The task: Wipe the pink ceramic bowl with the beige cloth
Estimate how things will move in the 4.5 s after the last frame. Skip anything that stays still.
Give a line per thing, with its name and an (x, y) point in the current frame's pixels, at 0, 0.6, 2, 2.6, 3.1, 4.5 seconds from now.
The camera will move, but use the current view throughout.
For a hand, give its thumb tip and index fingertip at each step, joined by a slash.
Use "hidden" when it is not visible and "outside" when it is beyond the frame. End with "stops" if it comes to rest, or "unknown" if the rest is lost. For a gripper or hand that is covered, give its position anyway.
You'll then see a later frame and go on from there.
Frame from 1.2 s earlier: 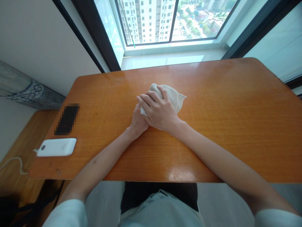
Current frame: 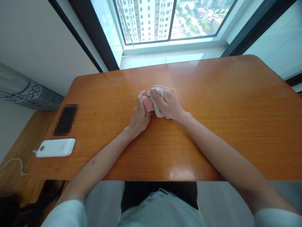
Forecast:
pink ceramic bowl: (151, 105) hidden (152, 101) (152, 102) (152, 102) (121, 94)
beige cloth: (158, 102) (166, 100) (163, 103) (166, 99) (164, 103) (129, 97)
left hand: (150, 107)/(146, 93) (153, 107)/(149, 94) (151, 105)/(140, 89) (154, 107)/(147, 91) (149, 105)/(145, 96) (130, 97)/(137, 93)
right hand: (152, 91)/(151, 102) (141, 106)/(139, 101) (169, 85)/(155, 93) (146, 97)/(148, 99) (165, 82)/(157, 95) (128, 92)/(121, 82)

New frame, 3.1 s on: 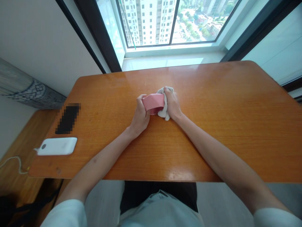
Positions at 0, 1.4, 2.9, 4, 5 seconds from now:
pink ceramic bowl: (153, 103) (124, 95) (159, 100) (160, 99) (204, 84)
beige cloth: (166, 104) (132, 98) (186, 118) (163, 135) (163, 135)
left hand: (151, 106)/(148, 97) (132, 97)/(139, 94) (155, 92)/(154, 93) (140, 101)/(141, 96) (141, 103)/(142, 96)
right hand: (167, 84)/(158, 97) (131, 93)/(124, 83) (204, 93)/(186, 92) (184, 100)/(187, 90) (199, 92)/(199, 92)

